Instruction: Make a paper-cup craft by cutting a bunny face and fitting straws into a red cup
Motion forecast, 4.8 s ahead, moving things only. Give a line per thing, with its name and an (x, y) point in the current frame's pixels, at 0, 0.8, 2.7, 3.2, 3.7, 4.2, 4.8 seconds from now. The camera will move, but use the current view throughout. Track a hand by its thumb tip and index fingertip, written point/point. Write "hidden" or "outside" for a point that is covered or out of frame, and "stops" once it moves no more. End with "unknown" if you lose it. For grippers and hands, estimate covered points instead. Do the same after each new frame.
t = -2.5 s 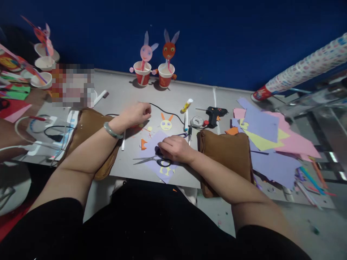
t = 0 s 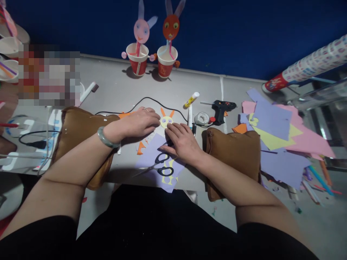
left hand: (155, 126)/(157, 129) (138, 107)/(144, 107) (151, 127)/(152, 132) (151, 127)/(152, 130) (151, 121)/(151, 124) (146, 111)/(150, 111) (147, 113)/(150, 111)
right hand: (159, 147)/(163, 131) (159, 145)/(160, 130) (157, 143)/(162, 134) (197, 172)/(192, 169) (291, 200)/(284, 201) (249, 171)/(245, 170) (162, 166)/(162, 162)

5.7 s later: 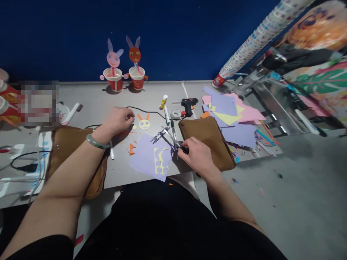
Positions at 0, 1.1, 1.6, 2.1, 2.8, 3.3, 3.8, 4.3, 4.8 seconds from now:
bundle of colored straws: (264, 138) (264, 138) (264, 138) (235, 139) (164, 142) (141, 116) (147, 123) (149, 130) (154, 141)
left hand: (133, 119)/(133, 118) (134, 119)/(133, 120) (133, 119)/(133, 119) (133, 118)/(133, 119) (167, 138)/(173, 140) (151, 116)/(149, 113) (153, 116)/(146, 125) (151, 129)/(149, 132) (155, 137)/(152, 139)
right hand: (179, 147)/(182, 147) (213, 146)/(217, 155) (264, 152)/(267, 151) unknown

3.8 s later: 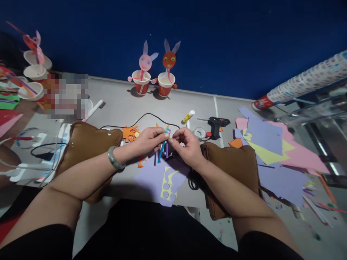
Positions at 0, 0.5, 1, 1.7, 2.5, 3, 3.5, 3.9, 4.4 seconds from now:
bundle of colored straws: (164, 143) (164, 150) (166, 164) (168, 151) (168, 153) (169, 153) (167, 147) (166, 149) (171, 141)
left hand: (173, 136)/(162, 143) (167, 147)/(163, 150) (168, 157)/(165, 159) (173, 150)/(168, 151) (171, 151)/(164, 155) (172, 151)/(167, 155) (174, 142)/(167, 148) (179, 141)/(168, 145) (175, 141)/(170, 143)
right hand: (167, 140)/(174, 139) (170, 144)/(168, 140) (173, 148)/(173, 153) (175, 142)/(172, 142) (174, 145)/(170, 144) (174, 146)/(172, 145) (169, 149)/(174, 139) (170, 146)/(176, 138) (174, 146)/(175, 140)

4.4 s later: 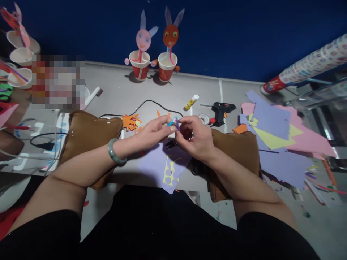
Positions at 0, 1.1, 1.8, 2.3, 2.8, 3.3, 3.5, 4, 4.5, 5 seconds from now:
bundle of colored straws: (173, 126) (175, 132) (166, 130) (164, 119) (169, 125) (168, 128) (169, 128) (171, 127) (173, 122) (174, 121)
small thread snips: hidden hidden hidden (187, 115) (179, 126) (178, 129) (178, 129) (186, 125) (181, 124) (182, 121)
left hand: (178, 126)/(173, 129) (170, 132)/(167, 130) (172, 124)/(171, 120) (167, 115)/(167, 107) (171, 125)/(171, 117) (176, 128)/(172, 123) (175, 128)/(174, 125) (176, 122)/(173, 128) (171, 119)/(163, 129) (168, 118)/(168, 124)
right hand: (176, 132)/(178, 125) (179, 140)/(180, 139) (181, 140)/(173, 138) (182, 120)/(181, 123) (180, 117)/(176, 134) (176, 119)/(176, 134) (175, 119)/(176, 134) (164, 137)/(181, 130) (167, 127)/(175, 132) (174, 123)/(175, 132)

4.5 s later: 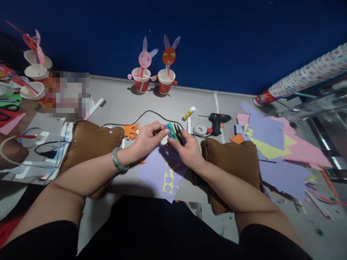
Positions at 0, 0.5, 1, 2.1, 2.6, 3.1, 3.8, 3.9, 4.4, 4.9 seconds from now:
bundle of colored straws: (171, 132) (173, 131) (176, 141) (178, 134) (173, 132) (163, 131) (157, 139) (156, 141) (158, 134) (158, 135)
small thread snips: (179, 134) (180, 131) (180, 132) (186, 128) (181, 131) (179, 129) (179, 149) stops
left hand: (170, 130)/(162, 138) (167, 128)/(167, 134) (165, 123)/(168, 125) (156, 130)/(157, 123) (179, 146)/(176, 144) (167, 123)/(165, 123) (171, 131)/(170, 131) (168, 131)/(173, 130) (166, 127)/(169, 114) (167, 124)/(165, 125)
right hand: (166, 137)/(174, 142) (173, 133)/(173, 141) (174, 136)/(172, 144) (176, 129)/(179, 137) (172, 135)/(171, 138) (173, 132)/(168, 137) (173, 135)/(175, 135) (178, 138)/(178, 142) (233, 237)/(235, 246) (222, 232)/(234, 239)

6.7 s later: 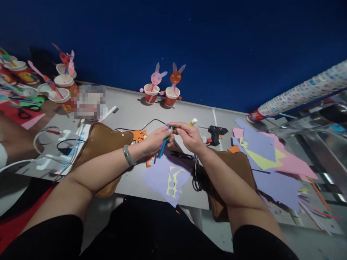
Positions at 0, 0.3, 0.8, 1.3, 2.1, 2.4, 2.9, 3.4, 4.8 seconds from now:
bundle of colored straws: (165, 142) (165, 140) (166, 140) (166, 141) (167, 146) (168, 148) (167, 144) (164, 138) (165, 133)
roll of clear tape: (203, 139) (203, 139) (203, 139) (203, 139) (203, 139) (203, 139) (203, 139) (203, 139) (179, 132)
left hand: (175, 129)/(173, 133) (174, 131)/(172, 134) (176, 133)/(172, 136) (176, 132)/(173, 139) (176, 137)/(174, 139) (179, 136)/(175, 143) (176, 135)/(172, 145) (170, 129)/(173, 135) (176, 142)/(174, 134)
right hand: (174, 127)/(166, 124) (175, 129)/(167, 124) (174, 131)/(167, 125) (173, 133)/(165, 128) (171, 130)/(171, 132) (172, 130)/(171, 132) (175, 134)/(166, 131) (203, 136)/(198, 133) (183, 132)/(180, 136)

